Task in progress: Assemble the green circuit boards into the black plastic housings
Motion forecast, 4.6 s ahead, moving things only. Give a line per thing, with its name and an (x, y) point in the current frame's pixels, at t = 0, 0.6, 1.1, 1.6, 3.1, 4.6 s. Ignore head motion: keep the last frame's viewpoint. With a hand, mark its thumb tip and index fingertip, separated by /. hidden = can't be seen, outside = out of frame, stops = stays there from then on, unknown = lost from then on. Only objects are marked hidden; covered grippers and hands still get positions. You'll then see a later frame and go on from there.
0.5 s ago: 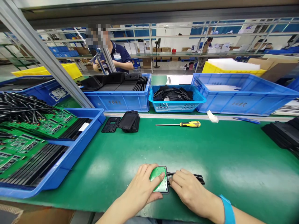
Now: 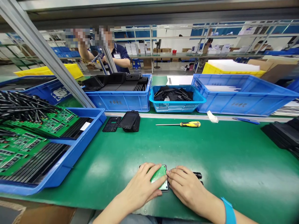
green circuit board with cables in black housing: (157, 178) (156, 179) (155, 179) (154, 180) stops
yellow-handled screwdriver: (187, 124) (187, 124) (186, 124) (182, 145) (178, 168) (181, 142)
left hand: (161, 190)/(166, 177) (166, 206)/(165, 179) (167, 194)/(165, 179) (169, 197)/(165, 178) outside/(162, 169) (132, 129)/(117, 115)
right hand: (172, 183)/(166, 182) (171, 182)/(166, 184) (182, 128)/(180, 125) (173, 144)/(181, 143) (167, 163)/(166, 164) (168, 191)/(155, 164)

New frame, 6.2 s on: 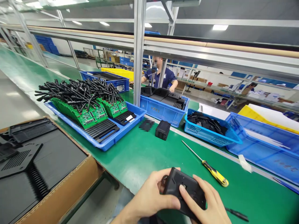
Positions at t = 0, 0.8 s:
green circuit board with cables in black housing: (183, 197) (190, 199)
black plastic housing cover: (186, 192) (196, 193)
left hand: (185, 210)/(182, 173) (192, 205)/(190, 189)

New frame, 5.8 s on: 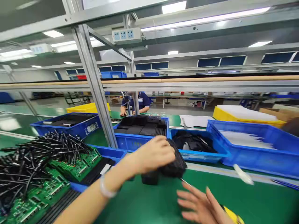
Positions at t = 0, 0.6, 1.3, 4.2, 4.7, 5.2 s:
stack of black plastic housings: (172, 159) outside (156, 210) (131, 171) stops
stack of black plastic housings: hidden hidden hidden (139, 120) (138, 121) (144, 146)
left hand: (165, 157)/(168, 159) outside/(169, 201) outside/(151, 199) unknown

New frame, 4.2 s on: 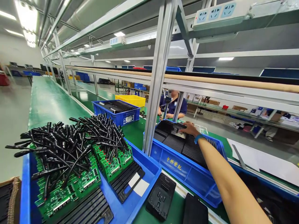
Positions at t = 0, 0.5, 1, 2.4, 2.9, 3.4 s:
stack of black plastic housings: (179, 129) (178, 130) (211, 191) outside (169, 178) (166, 181)
right hand: (180, 127)/(182, 125) (181, 128)/(182, 126) outside/(214, 186) outside (171, 185)/(167, 186) (185, 179)/(176, 177)

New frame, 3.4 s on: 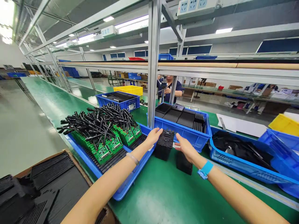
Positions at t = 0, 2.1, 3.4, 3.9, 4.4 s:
stack of black plastic housings: hidden (164, 107) (162, 101) (175, 136) (202, 210)
left hand: (164, 130)/(163, 129) (166, 116)/(160, 109) (167, 110)/(158, 104) unknown

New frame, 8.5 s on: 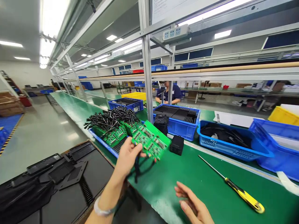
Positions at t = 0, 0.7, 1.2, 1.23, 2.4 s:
green double circuit board panel with cables: (150, 141) (186, 184) (183, 181) (184, 180) (184, 165)
left hand: (142, 143)/(140, 142) (180, 182)/(179, 186) (182, 185)/(180, 194) (182, 185)/(181, 194) (185, 170)/(181, 176)

